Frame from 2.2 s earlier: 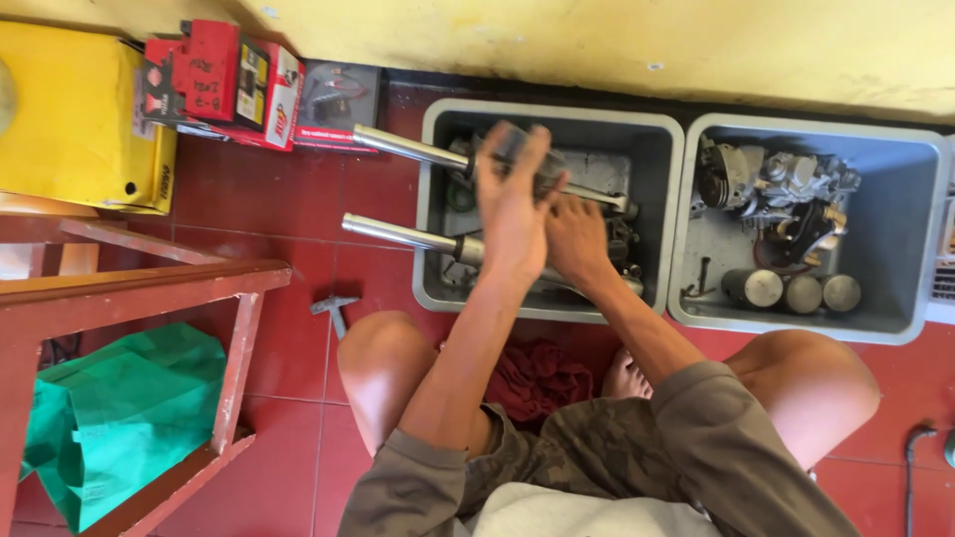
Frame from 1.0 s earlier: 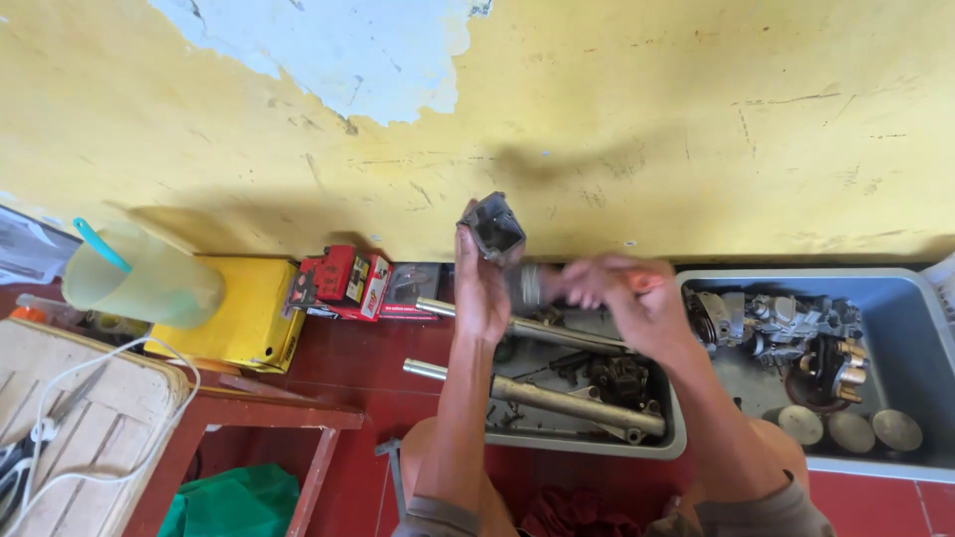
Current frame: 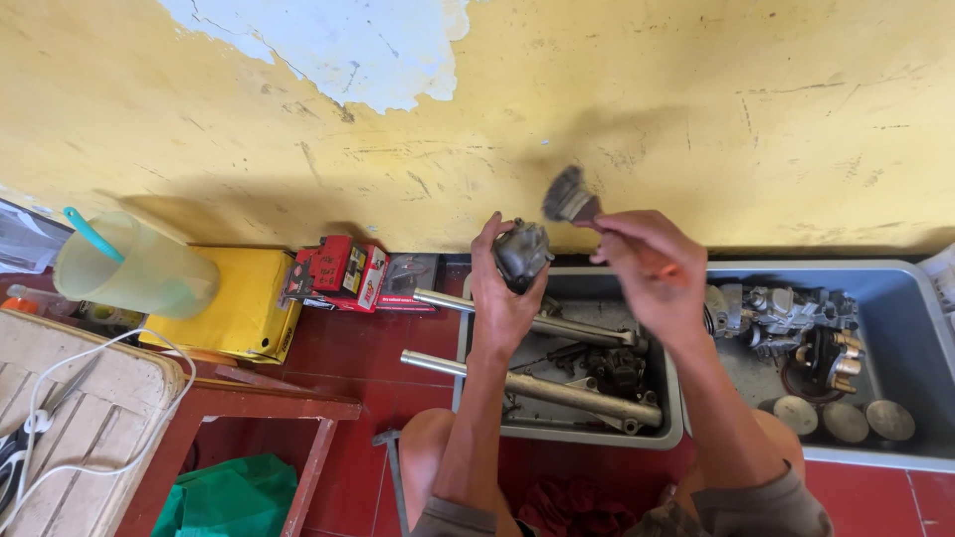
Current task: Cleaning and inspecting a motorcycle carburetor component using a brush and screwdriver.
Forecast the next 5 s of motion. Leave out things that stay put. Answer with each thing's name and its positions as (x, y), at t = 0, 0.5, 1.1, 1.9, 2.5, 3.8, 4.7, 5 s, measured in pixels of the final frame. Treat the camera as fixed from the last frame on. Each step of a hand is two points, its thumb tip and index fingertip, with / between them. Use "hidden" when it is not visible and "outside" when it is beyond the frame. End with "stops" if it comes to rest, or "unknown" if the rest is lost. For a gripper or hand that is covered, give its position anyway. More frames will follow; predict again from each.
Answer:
small grey carburetor float bowl: (522, 254) (530, 260) (524, 256) (522, 252) (509, 242) (502, 241) (494, 235) (497, 234)
paintbrush with orange handle: (612, 230) (614, 243) (596, 270) (617, 256) (623, 229) (575, 259) (577, 243) (575, 261)
left hand: (541, 263)/(495, 209) (550, 258)/(503, 214) (546, 274)/(499, 216) (540, 265)/(505, 215) (542, 257)/(484, 209) (526, 266)/(488, 213) (457, 254)/(475, 215) (452, 248)/(479, 211)
right hand: (597, 239)/(593, 227) (610, 245)/(597, 234) (589, 272)/(569, 266) (615, 259)/(603, 259) (626, 236)/(611, 228) (576, 270)/(557, 245) (584, 255)/(566, 233) (578, 261)/(565, 248)

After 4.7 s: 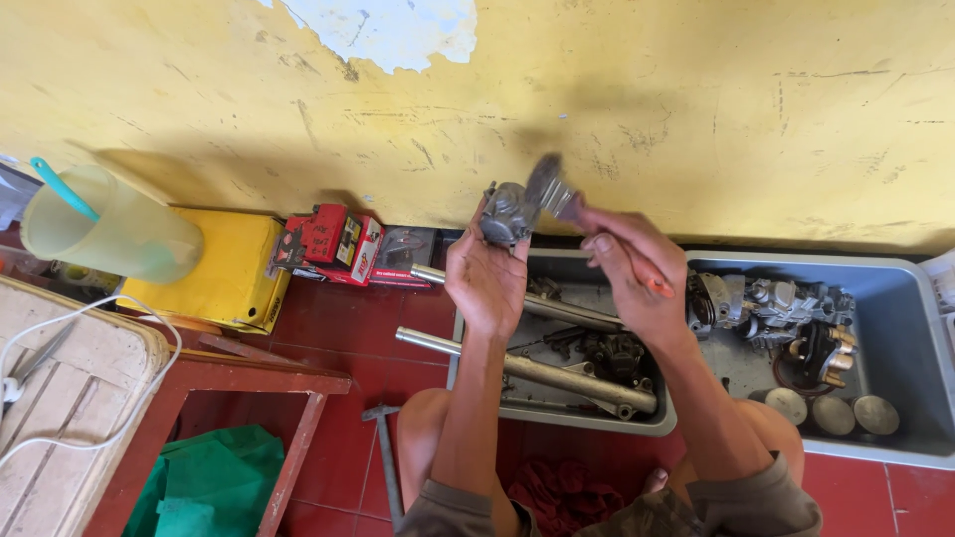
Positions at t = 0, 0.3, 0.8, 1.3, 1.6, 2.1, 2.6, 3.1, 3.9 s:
small grey carburetor float bowl: (506, 213) (510, 213) (506, 218) (503, 219) (509, 224) (512, 222) (510, 226) (507, 226) (500, 234)
paintbrush with orange handle: (597, 227) (592, 246) (597, 235) (591, 246) (596, 246) (599, 239) (590, 237) (609, 272) (598, 266)
left hand: (466, 232)/(486, 191) (461, 225)/(491, 187) (463, 226)/(490, 210) (460, 231)/(485, 213) (467, 229)/(494, 198) (455, 239)/(486, 191) (467, 237)/(487, 196) (502, 234)/(483, 202) (490, 238)/(499, 226)
right hand: (604, 240)/(587, 215) (595, 246)/(582, 232) (592, 233)/(581, 218) (592, 252)/(576, 235) (599, 254)/(583, 235) (600, 247)/(584, 223) (587, 248)/(574, 223) (608, 264)/(589, 259) (606, 250)/(583, 263)

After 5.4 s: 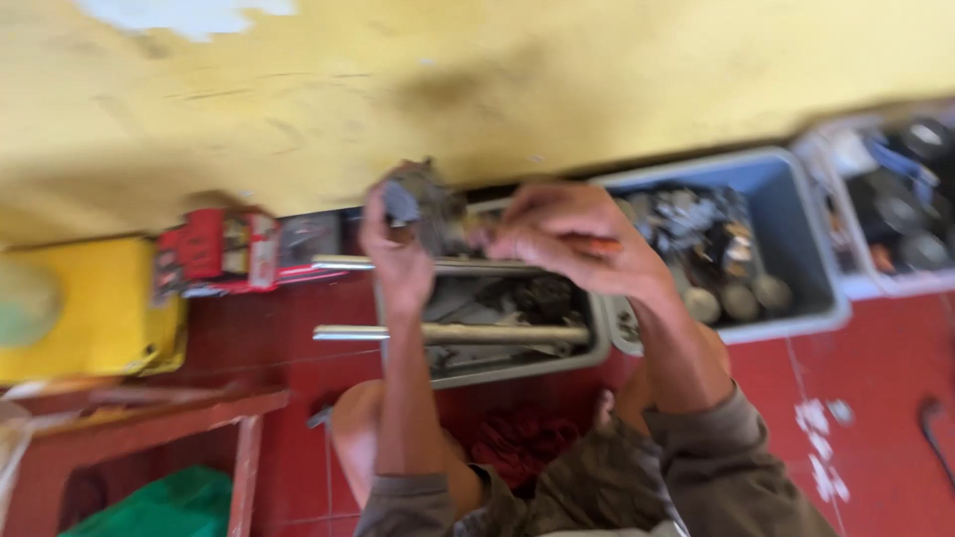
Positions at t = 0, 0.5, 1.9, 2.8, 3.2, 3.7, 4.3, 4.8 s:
small grey carburetor float bowl: (413, 200) (679, 225) (768, 212) stops
paintbrush with orange handle: (515, 236) (735, 200) (510, 231) (468, 243) (473, 236) (544, 196) (607, 155) (549, 197)
grey metal carburetor body: hidden hidden hidden (452, 258) (451, 253) (476, 175) (442, 197) (446, 193)
silver motorcycle fork tube: (448, 267) (448, 267) (448, 267) (409, 278) (421, 303) stops
left hand: (445, 203)/(405, 169) (684, 250)/(697, 201) (486, 263)/(481, 246) (439, 276)/(424, 276) (441, 278)/(430, 278) (490, 187)/(461, 145) (474, 214)/(416, 167) (482, 201)/(404, 163)
right hand: (510, 239)/(498, 258) (699, 182)/(684, 184) (510, 234)/(502, 238) (470, 253)/(475, 251) (463, 252)/(479, 252) (509, 139)/(508, 154) (634, 125)/(610, 142) (546, 189)/(533, 188)

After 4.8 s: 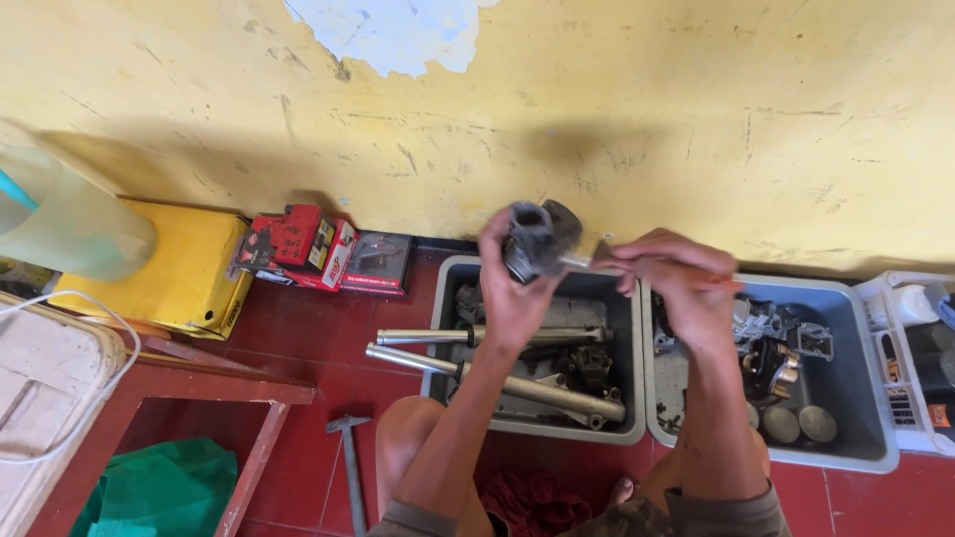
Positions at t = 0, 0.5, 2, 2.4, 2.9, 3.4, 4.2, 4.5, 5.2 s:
paintbrush with orange handle: (634, 265) (626, 254) (603, 290) (686, 243) (630, 271) (649, 269) (587, 289) (584, 290) (635, 273)
grey metal carburetor body: (537, 242) (546, 236) (526, 248) (512, 260) (510, 268) (525, 277) (500, 255) (498, 258) (521, 263)
left hand: (569, 256)/(514, 207) (532, 237)/(521, 223) (495, 228)/(514, 218) (477, 227)/(528, 226) (483, 231)/(541, 229) (495, 238)/(540, 232) (464, 231)/(486, 223) (463, 235)/(487, 236) (504, 241)/(507, 247)
right hand: (633, 258)/(622, 255) (605, 246)/(604, 222) (567, 269)/(559, 258) (684, 231)/(675, 201) (614, 264)/(608, 241) (637, 253)/(617, 232) (562, 277)/(547, 260) (563, 277)/(545, 260) (617, 260)/(609, 234)

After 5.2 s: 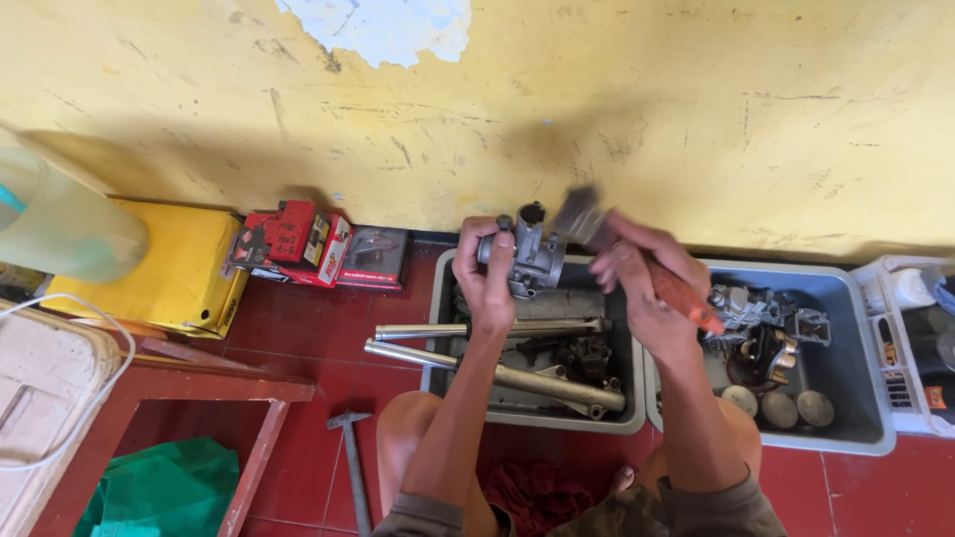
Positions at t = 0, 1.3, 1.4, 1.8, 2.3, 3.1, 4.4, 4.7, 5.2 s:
paintbrush with orange handle: (639, 261) (664, 311) (686, 311) (692, 298) (633, 263) (586, 276) (599, 280) (568, 293) (548, 277)
grey metal carburetor body: (522, 254) (546, 278) (549, 278) (546, 266) (521, 232) (524, 248) (494, 250) (471, 251) (475, 251)
left hand: (505, 231)/(508, 237) (564, 315)/(523, 268) (566, 315)/(526, 269) (568, 296)/(520, 255) (480, 225)/(499, 210) (497, 223)/(527, 204) (444, 232)/(489, 220) (430, 260)/(447, 217) (438, 257)/(448, 227)
right hand: (620, 248)/(612, 222) (660, 300)/(634, 297) (691, 286)/(644, 305) (692, 294)/(658, 310) (622, 252)/(607, 225) (577, 274)/(559, 257) (580, 274)/(560, 270) (552, 292)/(539, 279) (537, 294)/(528, 278)

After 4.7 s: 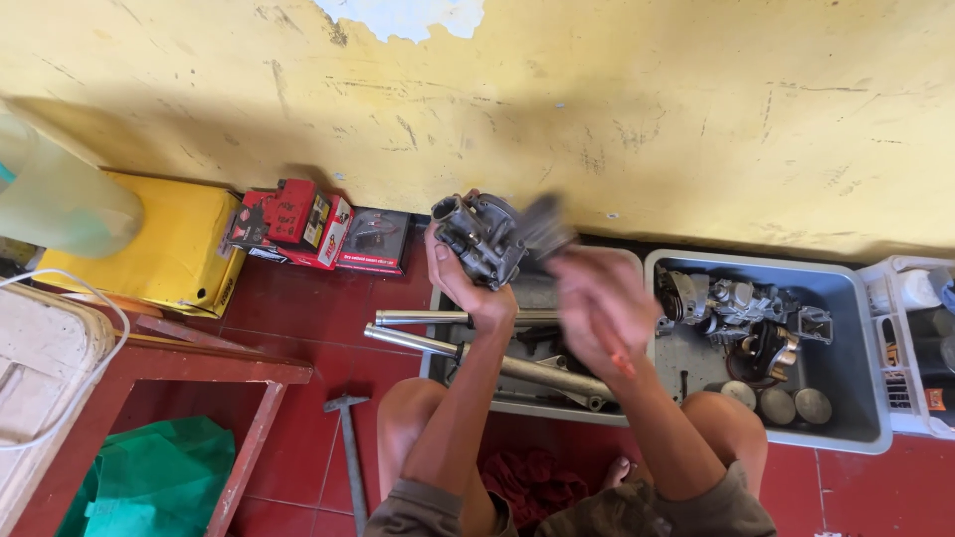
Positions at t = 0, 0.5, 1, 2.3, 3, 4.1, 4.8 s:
paintbrush with orange handle: (579, 283) (557, 266) (582, 268) (583, 256) (587, 249) (626, 252) (601, 261)
grey metal carburetor body: (479, 237) (482, 237) (490, 237) (487, 226) (485, 221) (486, 209) (509, 212)
left hand: (437, 245)/(455, 201) (444, 242)/(455, 211) (449, 231)/(476, 202) (444, 204)/(484, 181) (439, 205)/(472, 187) (432, 210)/(480, 183) (469, 202)/(500, 190)
right hand: (563, 282)/(550, 268) (546, 283)/(537, 266) (557, 269)/(554, 244) (567, 266)/(554, 262) (565, 249)/(552, 239) (597, 257)/(597, 243) (580, 267)/(567, 257)

